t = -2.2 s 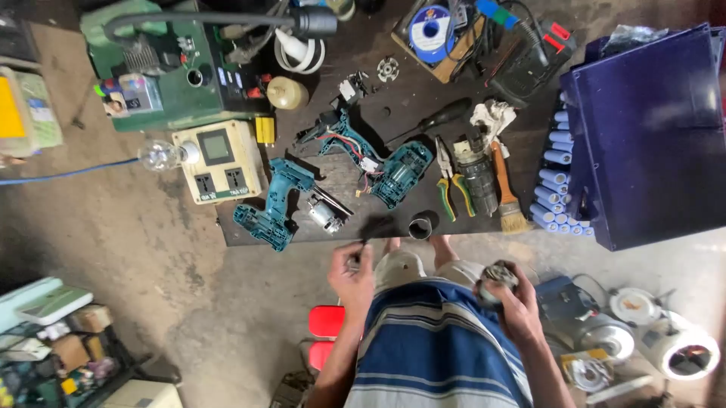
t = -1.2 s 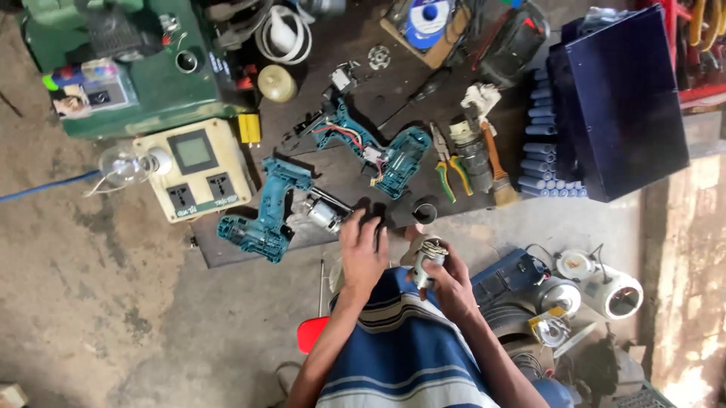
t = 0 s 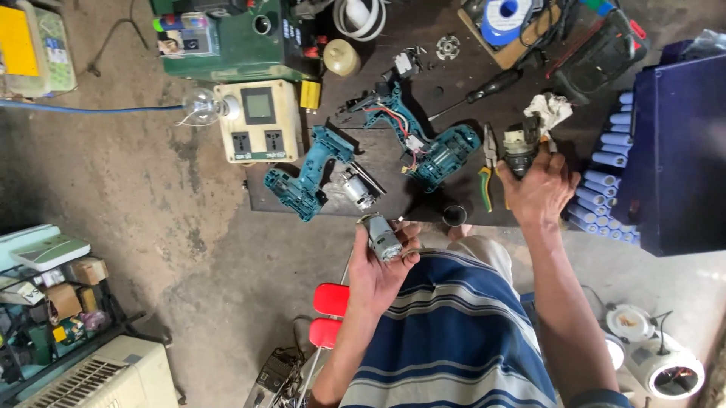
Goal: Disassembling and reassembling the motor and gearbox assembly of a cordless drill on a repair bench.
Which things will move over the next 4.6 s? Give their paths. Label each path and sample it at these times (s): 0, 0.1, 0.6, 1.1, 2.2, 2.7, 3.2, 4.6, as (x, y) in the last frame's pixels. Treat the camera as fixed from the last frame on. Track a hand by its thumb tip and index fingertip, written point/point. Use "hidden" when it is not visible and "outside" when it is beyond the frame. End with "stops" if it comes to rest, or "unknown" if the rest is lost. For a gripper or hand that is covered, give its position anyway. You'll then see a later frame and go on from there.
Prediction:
silver DC motor with mounting plate: (382, 238) (380, 239) (366, 245) (345, 243) (319, 262) (315, 287) (316, 276) (318, 280)
drill gearbox with black chuck: (520, 153) (520, 152) (530, 212) (441, 256) (416, 298) (406, 284) (398, 278) (395, 286)
left hand: (358, 228)/(397, 225) (362, 230)/(392, 225) (380, 267)/(359, 231) (358, 264)/(346, 225) (292, 267)/(338, 246) (281, 294)/(329, 262) (283, 284)/(320, 252) (284, 284)/(326, 256)
right hand: (500, 167)/(542, 146) (502, 168)/(543, 146) (513, 226)/(521, 195) (422, 289)/(447, 241) (406, 327)/(408, 273) (392, 315)/(394, 264) (383, 307)/(398, 244) (382, 307)/(402, 273)

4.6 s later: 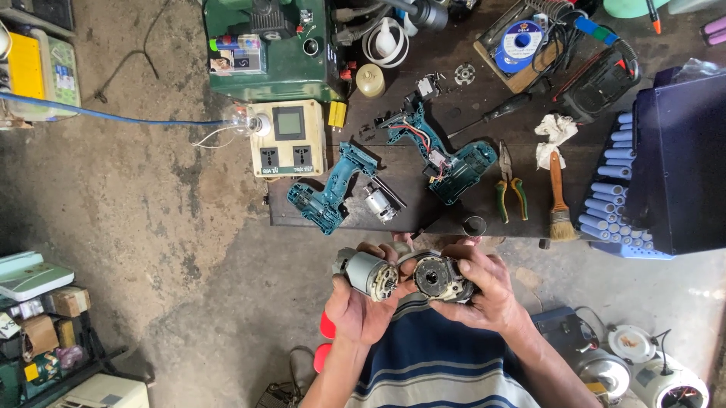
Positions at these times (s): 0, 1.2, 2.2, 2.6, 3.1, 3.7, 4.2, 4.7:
silver DC motor with mounting plate: (370, 274) (375, 279) (388, 268) (392, 264) (373, 258) (368, 257) (363, 262) (360, 262)
drill gearbox with black chuck: (445, 279) (447, 292) (457, 277) (459, 274) (444, 273) (431, 277) (428, 287) (429, 286)
left hand: (339, 278)/(376, 251) (347, 282)/(387, 268) (359, 270)/(388, 246) (368, 264)/(398, 237) (356, 263)/(376, 235) (357, 265)/(362, 219) (353, 274)/(353, 233) (342, 267)/(354, 233)
right hand: (431, 301)/(459, 261) (465, 308)/(453, 297) (475, 304)/(445, 238) (473, 295)/(443, 253) (441, 307)/(453, 242) (428, 311)/(434, 246) (432, 323)/(429, 257) (435, 323)/(434, 257)

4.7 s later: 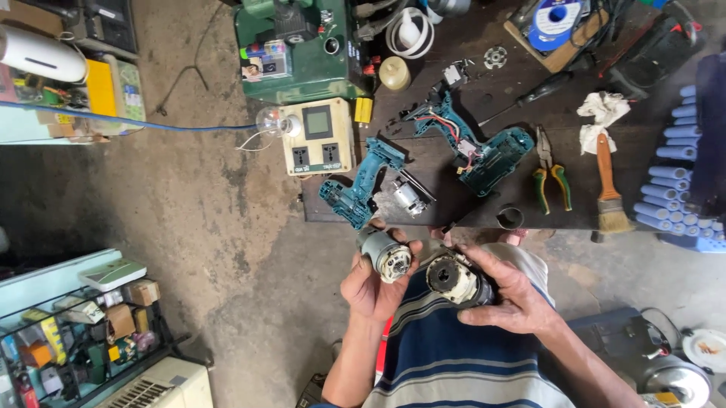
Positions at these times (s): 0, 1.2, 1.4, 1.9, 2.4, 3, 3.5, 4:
silver DC motor with mounting plate: (386, 255) (392, 269) (401, 276) (410, 282) (408, 281) stops
drill gearbox with black chuck: (458, 280) (475, 286) (477, 285) (488, 279) (485, 282) (484, 284) (481, 287) (473, 293)
left hand: (367, 260)/(380, 227) (378, 281)/(387, 245) (384, 287)/(399, 249) (393, 295)/(407, 255) (388, 292)/(406, 254) (387, 286)/(405, 248) stops
right hand: (465, 318)/(462, 250) (467, 315)/(489, 261) (469, 316)/(491, 255) (486, 319)/(505, 245) (479, 320)/(501, 249) (476, 316)/(499, 252) (472, 308)/(499, 261) (477, 323)/(490, 292)

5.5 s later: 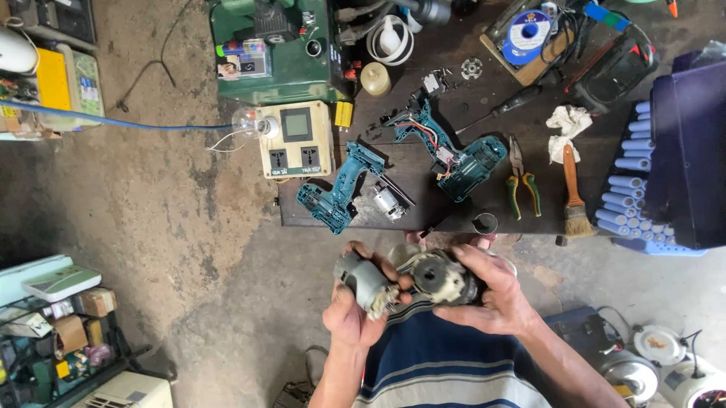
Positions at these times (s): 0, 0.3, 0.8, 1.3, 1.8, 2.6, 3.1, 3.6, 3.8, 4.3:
silver DC motor with mounting plate: (366, 283) (375, 305) (373, 298) (365, 282) (366, 265) (383, 228) (380, 224) (377, 220) (381, 221) (388, 233)
drill gearbox with black chuck: (442, 278) (456, 290) (452, 287) (442, 276) (455, 280) (443, 283) (441, 279) (433, 277) (433, 281) (439, 294)
left hand: (346, 289)/(366, 255) (359, 318)/(374, 277) (357, 309)/(373, 271) (350, 289)/(364, 258) (340, 270)/(358, 242) (379, 248)/(382, 197) (371, 241)/(373, 190) (369, 231)/(366, 187) (368, 231)/(368, 190) (370, 241)/(380, 200)
right hand: (436, 314)/(453, 250) (449, 321)/(472, 261) (445, 317)/(470, 260) (433, 296)/(435, 301) (473, 313)/(437, 257) (458, 281)/(414, 246) (455, 281)/(417, 227) (439, 283)/(411, 227) (442, 286)/(411, 229) (454, 302)/(416, 235)

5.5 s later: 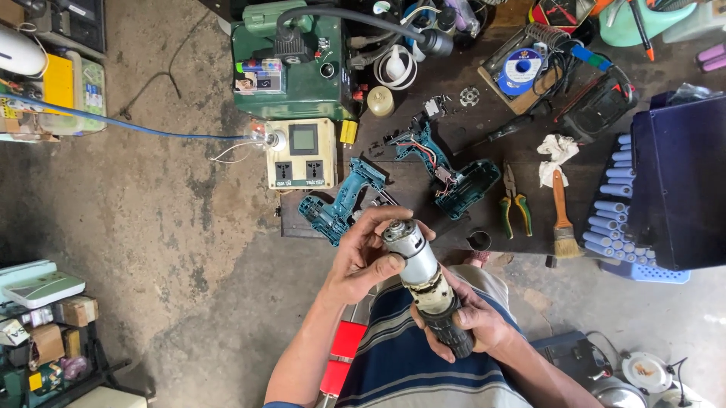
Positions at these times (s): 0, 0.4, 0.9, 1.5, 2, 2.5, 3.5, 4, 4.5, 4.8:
silver DC motor with mounting plate: (412, 253) (414, 250) (417, 254) (414, 284) (414, 293) (403, 252) (411, 247) (415, 257) (419, 266) (420, 263)
drill gearbox with black chuck: (442, 315) (444, 314) (444, 316) (443, 318) (442, 321) (439, 301) (438, 304) (439, 308) (441, 312) (441, 314)
left hand: (400, 261)/(410, 217) (406, 258)/(413, 217) (409, 266)/(415, 221) (406, 309)/(424, 254) (405, 316)/(422, 264) (399, 262)/(402, 223) (409, 251)/(394, 231) (411, 268)/(396, 241) (421, 290)/(404, 256) (420, 285)/(405, 250)
right hand: (457, 318)/(414, 265) (460, 311)/(413, 275) (461, 316)/(414, 269) (454, 344)/(425, 268) (454, 347)/(430, 272) (448, 321)/(422, 255) (446, 314)/(424, 250) (449, 323)/(425, 256) (453, 332)/(431, 262) (458, 328)/(437, 261)

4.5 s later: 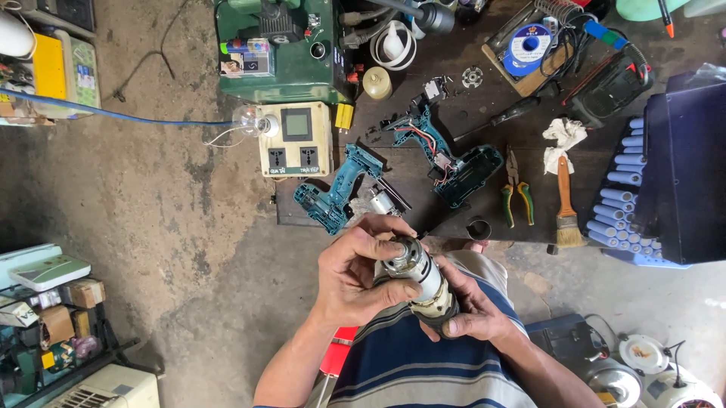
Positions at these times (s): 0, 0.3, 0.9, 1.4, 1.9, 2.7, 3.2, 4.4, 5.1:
silver DC motor with mounting plate: (413, 267) (413, 264) (420, 261) (403, 243) (383, 257) (401, 258) (400, 257) (383, 281) (393, 252)
drill gearbox with black chuck: (437, 308) (437, 310) (440, 313) (432, 296) (415, 291) (428, 300) (431, 310) (424, 283) (436, 263)
left hand: (414, 292)/(396, 256) (413, 287)/(397, 250) (421, 286)/(407, 248) (407, 248)/(411, 216) (386, 225)/(379, 236) (408, 225)/(397, 226) (434, 255)/(402, 238) (386, 306)/(403, 247) (396, 278)/(392, 233)
right hand: (450, 329)/(428, 256) (454, 325)/(434, 256) (457, 323)/(420, 251) (437, 307)/(418, 245) (408, 314)/(409, 254) (427, 314)/(421, 255) (422, 321)/(429, 257) (427, 286)/(401, 262) (430, 276)/(422, 237)

